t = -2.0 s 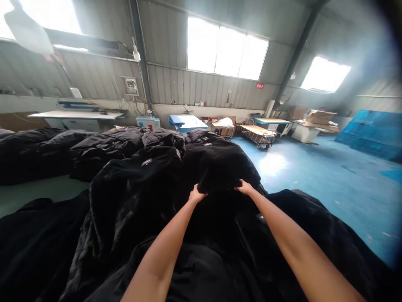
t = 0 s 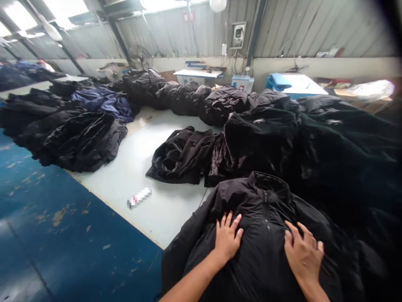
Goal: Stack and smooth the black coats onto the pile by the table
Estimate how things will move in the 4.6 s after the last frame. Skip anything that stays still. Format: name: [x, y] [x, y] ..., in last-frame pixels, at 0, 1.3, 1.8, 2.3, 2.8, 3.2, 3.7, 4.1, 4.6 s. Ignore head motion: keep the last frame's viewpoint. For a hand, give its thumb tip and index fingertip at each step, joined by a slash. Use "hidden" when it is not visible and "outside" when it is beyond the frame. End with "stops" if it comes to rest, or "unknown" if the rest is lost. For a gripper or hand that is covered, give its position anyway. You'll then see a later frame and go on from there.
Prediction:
black fleece-lined coat with label: [182, 155] [181, 159] [183, 158] [190, 159] [209, 166] [297, 229] [307, 253] [287, 243] [284, 238]
left hand: [240, 231]/[241, 216] [176, 179]/[175, 174] [177, 198]/[175, 186] [182, 196]/[179, 184] [172, 189]/[179, 182] [272, 301]/[293, 298] outside outside outside/[259, 286]
right hand: [285, 231]/[285, 222] [193, 172]/[196, 170] [199, 168]/[202, 167] [213, 162]/[214, 161] [250, 160]/[250, 155] outside outside outside outside

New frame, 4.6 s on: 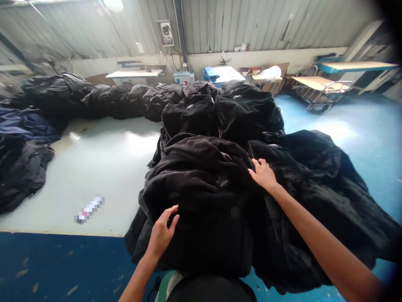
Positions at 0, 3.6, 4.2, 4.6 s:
black fleece-lined coat with label: [198, 176] [207, 190] [207, 199] [203, 204]
right hand: [249, 167]/[253, 161] [235, 165]/[232, 168] [233, 215]/[243, 203] [234, 220]/[233, 210]

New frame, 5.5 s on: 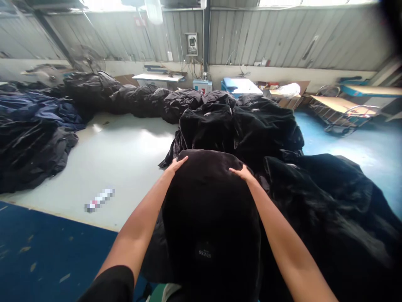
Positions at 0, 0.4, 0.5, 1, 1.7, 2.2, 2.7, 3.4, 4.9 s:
black fleece-lined coat with label: [211, 214] [213, 213] [214, 209] [217, 214] [218, 209] [222, 209] [226, 209] [225, 207] [218, 215]
left hand: [187, 159]/[180, 159] [192, 158]/[191, 161] [190, 156]/[190, 159] [193, 163]/[187, 161] [209, 248]/[212, 233] [217, 249]/[218, 249] [227, 238]/[226, 243] [225, 240]/[223, 228] [188, 257]/[177, 241]
right hand: [230, 169]/[240, 164] [239, 163]/[236, 164] [248, 161]/[243, 163] [248, 172]/[247, 173] [241, 206]/[240, 196] [233, 249]/[226, 241] [228, 246]/[227, 247] [227, 245]/[226, 249] [243, 275]/[246, 260]

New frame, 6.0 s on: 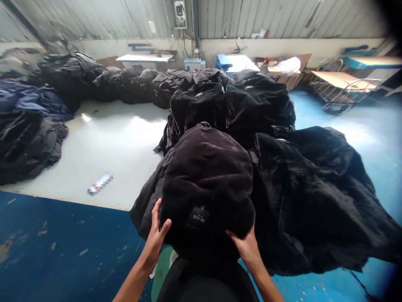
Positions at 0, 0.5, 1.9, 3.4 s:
black fleece-lined coat with label: [207, 186] [208, 184] [205, 172] [209, 158]
left hand: [170, 216]/[160, 199] [186, 217]/[193, 187] [179, 209]/[184, 200] [191, 172]/[199, 158]

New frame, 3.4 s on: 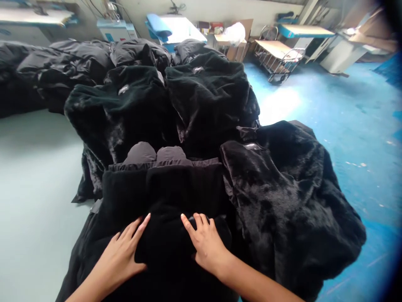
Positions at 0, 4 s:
black fleece-lined coat with label: [165, 214] [144, 276]
left hand: [137, 260]/[148, 217] outside
right hand: [196, 254]/[182, 216] [199, 210]/[197, 197]

